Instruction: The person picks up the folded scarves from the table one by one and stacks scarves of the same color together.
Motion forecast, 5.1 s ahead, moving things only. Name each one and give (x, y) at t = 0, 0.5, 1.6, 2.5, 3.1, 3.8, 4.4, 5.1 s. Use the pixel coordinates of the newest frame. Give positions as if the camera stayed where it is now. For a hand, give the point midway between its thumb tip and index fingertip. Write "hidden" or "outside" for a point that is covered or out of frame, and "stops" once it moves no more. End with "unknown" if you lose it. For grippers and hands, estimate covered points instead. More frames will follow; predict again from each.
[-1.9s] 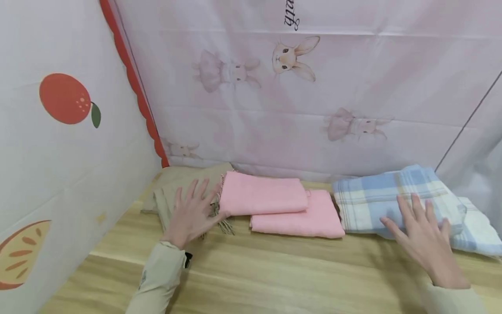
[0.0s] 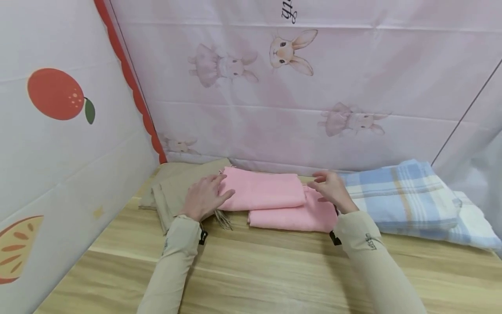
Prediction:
right hand: (306, 179) (299, 176) (293, 180) (289, 184) (286, 185) (284, 187) (285, 183) (290, 181)

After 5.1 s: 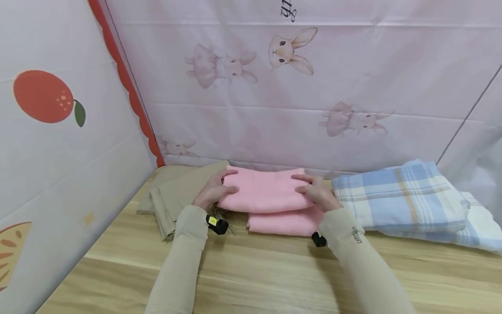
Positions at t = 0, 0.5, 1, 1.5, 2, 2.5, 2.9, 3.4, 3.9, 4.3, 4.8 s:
folded pink scarf: (266, 190) (269, 191) (272, 193) (277, 198) (283, 203) (284, 210) (288, 216) (290, 224) (294, 233) (296, 241) (298, 245)
left hand: (234, 179) (236, 181) (239, 182) (243, 187) (247, 189) (248, 197) (250, 201) (251, 209) (252, 219) (255, 226) (256, 231)
right hand: (291, 183) (295, 182) (300, 185) (307, 192) (312, 197) (315, 204) (319, 208) (322, 213) (326, 222) (328, 227) (330, 231)

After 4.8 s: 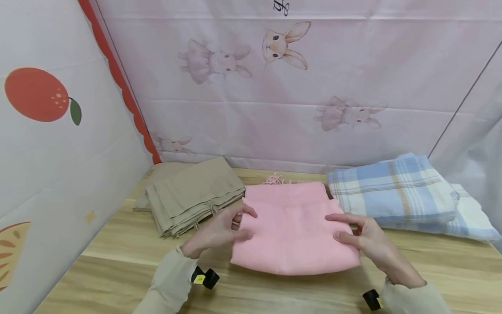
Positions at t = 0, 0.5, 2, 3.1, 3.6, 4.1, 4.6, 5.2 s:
folded pink scarf: (293, 239) (296, 248) (292, 251) stops
left hand: (252, 226) (252, 236) (248, 238) (246, 211) (248, 197) (251, 193) stops
right hand: (324, 225) (325, 232) (324, 248) (333, 215) (327, 195) (324, 189) (320, 186) (314, 186)

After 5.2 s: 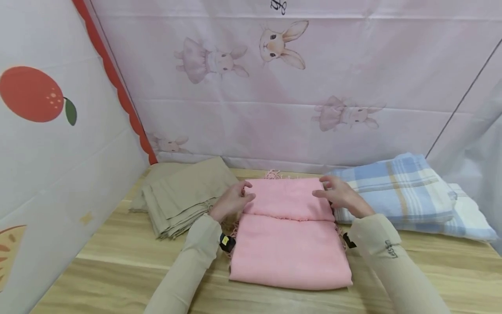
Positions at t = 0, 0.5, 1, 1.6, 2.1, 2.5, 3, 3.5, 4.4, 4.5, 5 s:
folded pink scarf: (286, 199) (286, 199) (287, 199) (286, 200) (287, 197) (289, 193) (290, 189) (289, 192) (291, 201) (291, 203) (293, 206)
left hand: (250, 191) (250, 191) (250, 191) (253, 191) (257, 189) (258, 183) (259, 180) (257, 183) (257, 190) (257, 192) (257, 194)
right hand: (313, 186) (307, 190) (307, 192) (304, 193) (305, 192) (309, 185) (311, 182) (312, 184) (314, 192) stops

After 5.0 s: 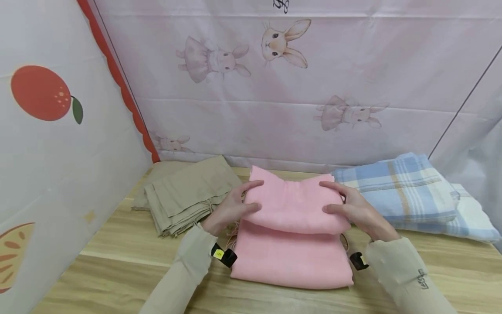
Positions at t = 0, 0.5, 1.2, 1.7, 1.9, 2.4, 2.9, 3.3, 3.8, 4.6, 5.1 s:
folded pink scarf: (291, 257) (291, 257) (291, 257) (291, 257) (291, 257) (291, 257) (291, 257) (292, 278) (298, 265) (289, 263) (289, 263)
folded pink scarf: (294, 205) (293, 210) (294, 219) (294, 224) (294, 228) (293, 237) (293, 246) (294, 244) (302, 231) stops
left hand: (259, 193) (258, 198) (257, 206) (256, 212) (256, 215) (256, 225) (253, 236) (257, 234) (266, 221) stops
right hand: (316, 195) (317, 199) (319, 206) (320, 211) (319, 214) (319, 222) (318, 238) (319, 236) (325, 224) stops

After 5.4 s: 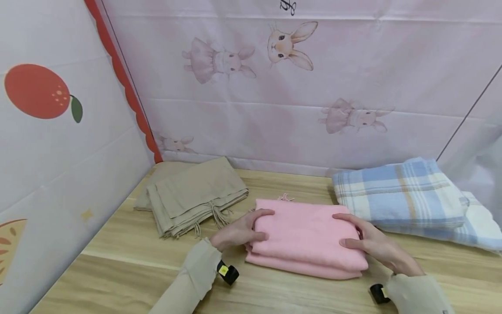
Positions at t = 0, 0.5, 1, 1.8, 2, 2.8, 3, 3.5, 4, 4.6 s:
left hand: (268, 224) (266, 224) (248, 214) (228, 213) (224, 211) (206, 210) (198, 209) (182, 202) (169, 197) (164, 200)
right hand: (331, 227) (338, 217) (333, 181) (296, 165) (287, 164) (251, 168) (244, 169) (238, 170) (230, 171) (231, 170)

